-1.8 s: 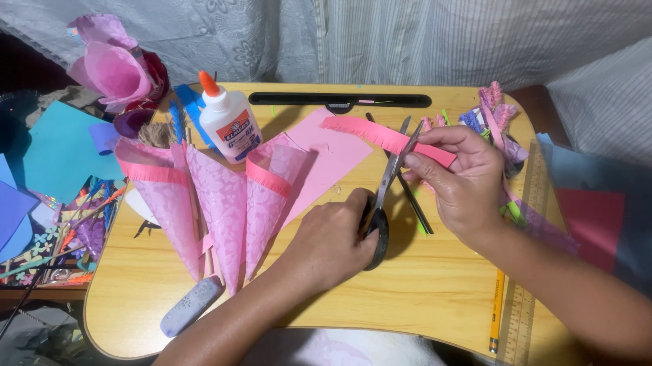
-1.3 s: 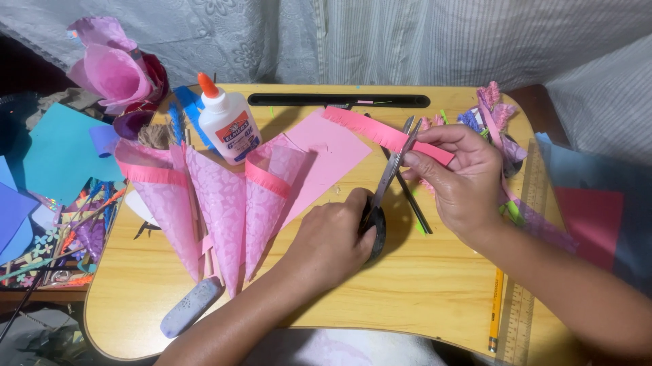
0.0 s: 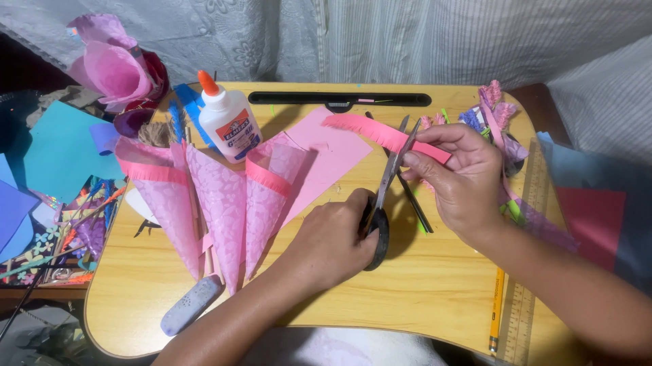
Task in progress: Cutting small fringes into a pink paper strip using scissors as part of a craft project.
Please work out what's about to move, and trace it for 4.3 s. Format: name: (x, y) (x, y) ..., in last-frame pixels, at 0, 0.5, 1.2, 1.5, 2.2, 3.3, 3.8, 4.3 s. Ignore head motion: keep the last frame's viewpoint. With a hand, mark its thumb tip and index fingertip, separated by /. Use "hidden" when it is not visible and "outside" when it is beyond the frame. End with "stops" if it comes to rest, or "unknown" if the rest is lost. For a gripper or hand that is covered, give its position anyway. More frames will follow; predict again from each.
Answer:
left hand: (376, 230)/(366, 219) (371, 226)/(360, 210) (374, 227)/(365, 213) (374, 229)/(365, 211) (376, 229)/(366, 216) (376, 227)/(370, 200) (375, 228)/(368, 198) (370, 227)/(365, 198)

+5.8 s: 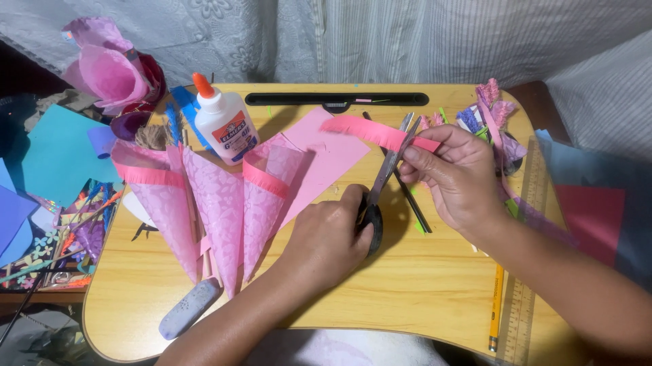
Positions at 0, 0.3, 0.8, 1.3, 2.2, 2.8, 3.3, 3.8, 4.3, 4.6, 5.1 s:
black-handled scissors: (376, 190) (376, 190) (377, 192) (376, 190) (375, 191) (378, 191) (374, 192) (376, 192) (375, 192) (377, 196) (378, 213)
left hand: (366, 226)/(359, 203) (367, 228)/(360, 203) (373, 229)/(363, 208) (366, 230)/(360, 203) (369, 227)/(361, 203) (373, 229)/(364, 207) (365, 228)/(358, 206) (372, 228)/(362, 207) (368, 228)/(361, 212) (366, 231)/(357, 216) (363, 242)/(354, 226)
right hand: (409, 150)/(416, 142) (409, 151)/(416, 142) (409, 151)/(415, 143) (410, 151)/(416, 142) (409, 150)/(415, 142) (409, 151)/(415, 141) (409, 150)/(415, 140) (407, 151)/(413, 141) (409, 150)/(413, 140) (413, 156)/(419, 110) (429, 181)/(403, 157)

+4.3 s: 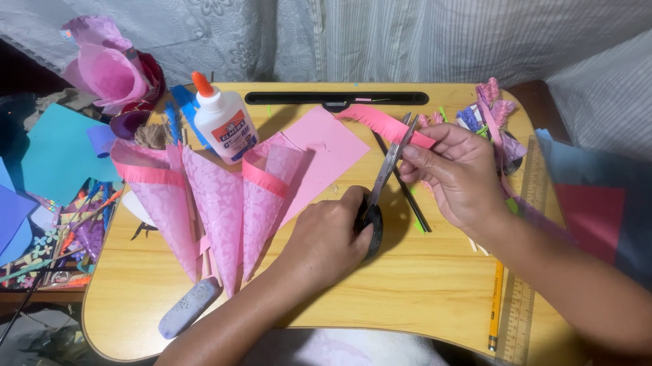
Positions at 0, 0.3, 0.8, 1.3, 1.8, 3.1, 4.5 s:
black-handled scissors: (375, 191) (377, 194) (378, 212) (367, 208) stops
left hand: (368, 226)/(361, 210) (366, 229)/(357, 215) (363, 240)/(354, 225) (351, 238)/(349, 220) (354, 238)/(351, 219) stops
right hand: (409, 148)/(413, 139) (414, 155)/(420, 109) (429, 180)/(403, 156) (422, 169)/(410, 139) (418, 167)/(408, 138) (411, 177)/(392, 149) (411, 185)/(397, 152)

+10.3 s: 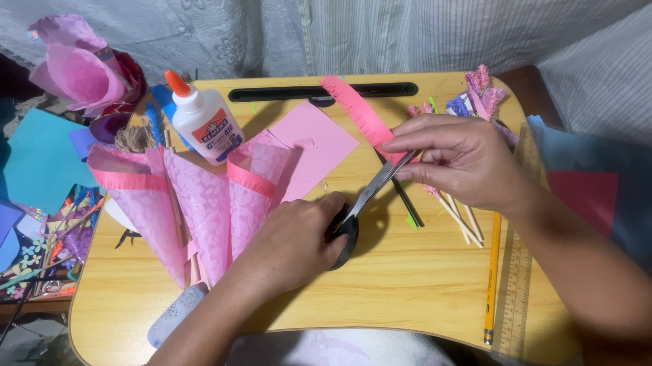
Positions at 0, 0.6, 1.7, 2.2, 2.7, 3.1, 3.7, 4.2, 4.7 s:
right hand: (397, 178)/(387, 146) (397, 178)/(386, 147) (398, 179)/(386, 146) (398, 178)/(386, 147) (401, 168)/(393, 138) stops

